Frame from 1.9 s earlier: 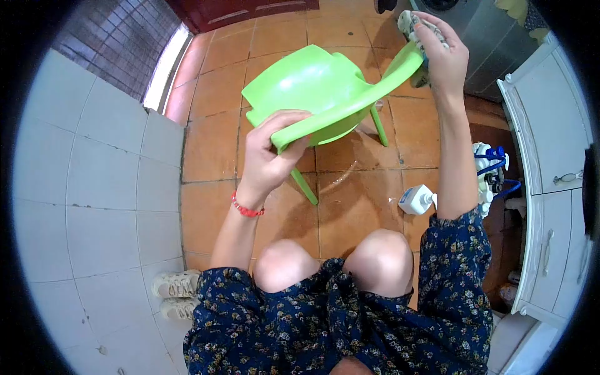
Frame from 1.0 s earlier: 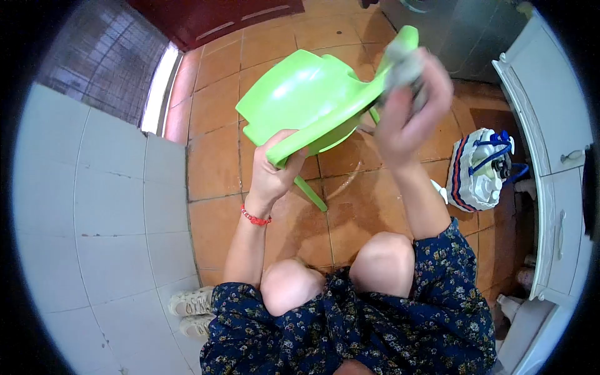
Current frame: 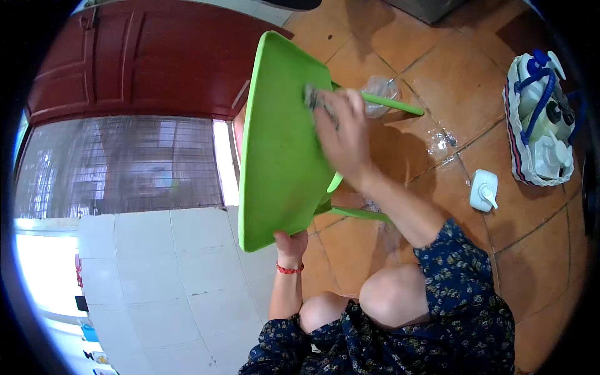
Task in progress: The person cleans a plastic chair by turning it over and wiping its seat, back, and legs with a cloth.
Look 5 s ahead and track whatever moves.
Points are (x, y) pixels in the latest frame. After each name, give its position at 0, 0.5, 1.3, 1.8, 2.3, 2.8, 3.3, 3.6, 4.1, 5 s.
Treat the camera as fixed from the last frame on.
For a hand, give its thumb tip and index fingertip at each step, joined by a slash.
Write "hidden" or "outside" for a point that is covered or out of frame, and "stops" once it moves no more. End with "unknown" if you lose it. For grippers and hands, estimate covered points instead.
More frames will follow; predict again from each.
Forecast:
green plastic chair: (289, 145) (278, 145) (277, 154) (282, 136) (284, 134) (279, 158) (283, 161) (282, 166) (281, 156) (277, 165)
gray cleaning cloth: (317, 101) (290, 107) (265, 76) (278, 144) (284, 156) (313, 108) (313, 195) (312, 102) (288, 191) (300, 197)
left hand: (269, 234)/(279, 194) (268, 230)/(274, 191) (281, 222)/(278, 194) (281, 217)/(279, 191) (286, 223)/(287, 198) (263, 225)/(279, 186) (253, 242)/(266, 176) (253, 233)/(267, 177) (255, 240)/(273, 176) (249, 240)/(265, 180)
right hand: (318, 113)/(319, 96) (292, 121)/(293, 101) (257, 82)/(257, 62) (281, 149)/(279, 130) (280, 162)/(281, 142) (307, 118)/(311, 98) (325, 204)/(312, 204) (316, 106)/(309, 84) (287, 215)/(275, 200) (306, 213)/(293, 205)

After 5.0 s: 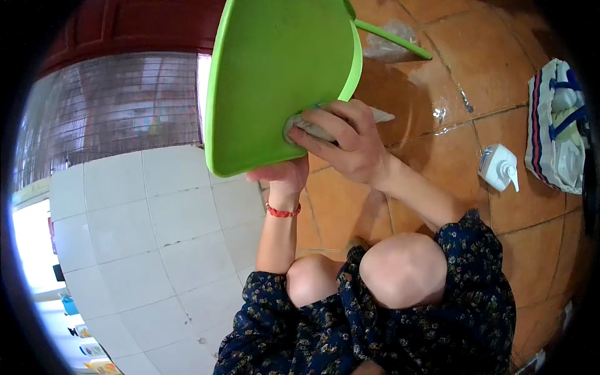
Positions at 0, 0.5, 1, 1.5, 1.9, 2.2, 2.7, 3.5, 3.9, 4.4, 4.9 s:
green plastic chair: (283, 80) hidden hidden hidden hidden hidden (278, 64) (280, 60) stops
gray cleaning cloth: (307, 127) (307, 123) (295, 128) (260, 132) (299, 133) (259, 116) outside (530, 204) (508, 217) (503, 214) (429, 121)
right hand: (312, 149)/(298, 136) (311, 149)/(300, 130) (295, 158)/(288, 135) (257, 162)/(249, 144) (303, 161)/(287, 149) (246, 169)/(226, 151) (314, 7)/outside (542, 189)/(537, 175) (521, 195)/(509, 185) (518, 196)/(505, 184) (440, 109)/(433, 79)

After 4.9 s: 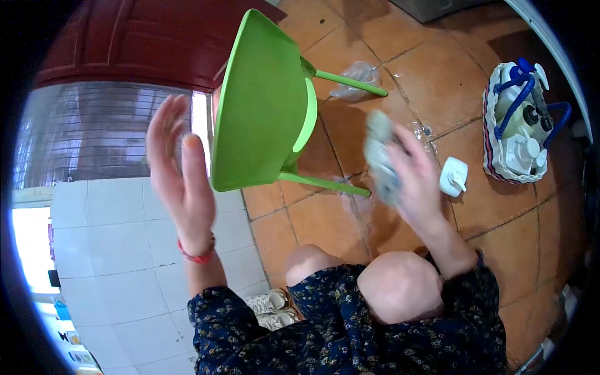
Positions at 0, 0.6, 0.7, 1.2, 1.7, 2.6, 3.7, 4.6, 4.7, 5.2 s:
green plastic chair: (267, 112) (259, 111) (264, 101) (258, 112) (262, 110) (266, 88) (258, 110) (258, 108) (261, 96) (258, 92)
gray cleaning cloth: (382, 157) (267, 56) (256, 118) (271, 77) (283, 49) (254, 90) (281, 73) (282, 80) (256, 104) (250, 104)
left hand: (188, 132)/(170, 98) (232, 118)/(229, 91) (231, 121)/(227, 95) (232, 117)/(230, 93) (233, 117)/(228, 92) (227, 109)/(231, 91) (230, 109)/(232, 92) (230, 106)/(232, 87) (227, 108)/(230, 91) (221, 112)/(225, 95)
right hand: (388, 148)/(384, 124) (265, 71)/(261, 60) (255, 128)/(249, 113) (268, 96)/(260, 81) (281, 59)/(279, 50) (245, 109)/(240, 86) (279, 74)/(283, 71) (280, 82)/(284, 77) (266, 104)/(270, 97) (265, 107)/(261, 98)

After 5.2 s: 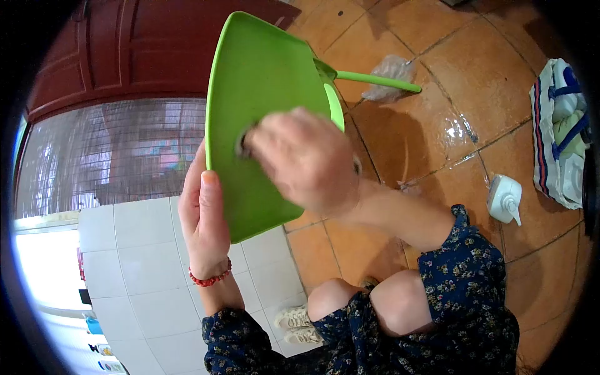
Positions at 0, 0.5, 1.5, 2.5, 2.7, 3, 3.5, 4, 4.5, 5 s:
green plastic chair: (267, 112) (268, 120) (270, 120) (252, 119) (256, 107) (269, 124) (270, 124) (278, 134) (275, 154) (275, 153)
gray cleaning cloth: (247, 142) (257, 128) (253, 142) (278, 87) (244, 140) (291, 89) (265, 141) (259, 209) (295, 79) (312, 197)
left hand: (202, 170)/(214, 134) (207, 166)/(217, 130) (202, 169)/(213, 132) (195, 160)/(204, 130) (193, 156)/(205, 129) (208, 144)/(219, 124) (198, 161)/(229, 144) (194, 163)/(233, 145) (206, 159)/(221, 144) (201, 164)/(223, 148)
right hand: (267, 143)/(259, 133) (277, 129)/(269, 115) (264, 145)/(267, 134) (272, 78)/(278, 78) (255, 148)/(249, 134) (287, 85)/(291, 88) (269, 151)/(270, 142) (254, 217)/(242, 206) (306, 83)/(301, 77) (318, 217)/(300, 197)

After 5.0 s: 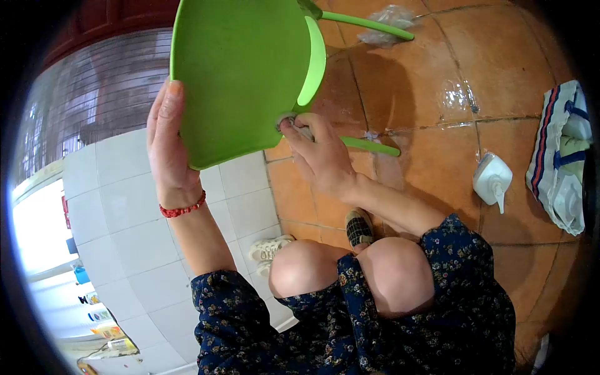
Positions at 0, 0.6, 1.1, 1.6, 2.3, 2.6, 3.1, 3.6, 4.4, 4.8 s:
green plastic chair: (253, 75) (232, 101) (226, 100) (230, 32) (223, 49) (224, 52) (225, 51) (231, 59) (232, 54) (211, 64)
gray cleaning cloth: (292, 127) (274, 140) (206, 182) (210, 75) outside (285, 7) outside (300, 35) (217, 113) (233, 30)
left hand: (167, 88)/(195, 69) (151, 101)/(180, 64) (160, 92)/(188, 68) (156, 94)/(185, 61) (161, 123)/(176, 73) (165, 121)/(178, 68) (167, 115)/(182, 61) (179, 133)/(183, 72) (172, 135)/(181, 75) (160, 138)/(173, 81)
right hand: (297, 149)/(279, 125) (284, 157)/(264, 148) (215, 188)/(197, 177) (215, 88)/(190, 78) outside outside (290, 2)/outside (301, 26)/(290, 9) (213, 127)/(193, 102) (235, 31)/(226, 7)

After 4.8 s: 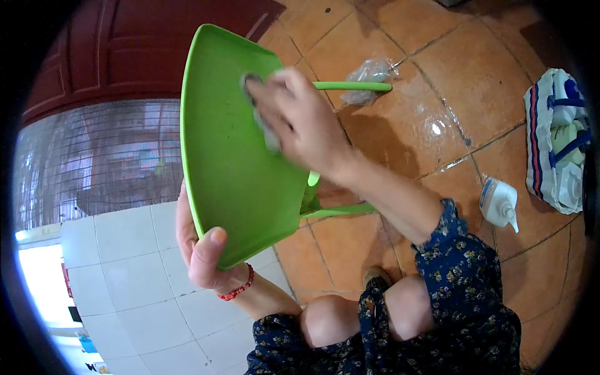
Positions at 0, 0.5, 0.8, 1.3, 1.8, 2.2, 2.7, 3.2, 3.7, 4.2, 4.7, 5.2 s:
green plastic chair: (248, 150) (248, 152) (248, 154) (250, 153) (249, 155) (252, 153) (254, 153) (256, 151) (254, 140) (256, 156) (257, 156) (263, 148)
gray cleaning cloth: (261, 112) (266, 121) (267, 149) (262, 116) (260, 141) (270, 148) (284, 133) (277, 110) (260, 171) (279, 169) (300, 159) (276, 93)
left hand: (211, 231)/(202, 166) (217, 228)/(204, 163) (215, 229)/(205, 163) (215, 230)/(205, 166) (216, 231)/(206, 164) (220, 230)/(207, 163) (222, 229)/(210, 163) (222, 230)/(210, 165) (219, 230)/(209, 166) (223, 232)/(210, 166) (223, 233)/(213, 169) (224, 235)/(219, 174)
right hand: (262, 114)/(252, 87) (237, 99)/(243, 89) (242, 121)/(249, 108) (240, 94)/(250, 90) (235, 131)/(247, 118) (245, 126)/(255, 116) (262, 105)/(269, 96) (262, 109)/(266, 103) (244, 169)/(247, 158) (252, 143)/(259, 132) (283, 138)/(286, 131) (251, 69)/(251, 62)

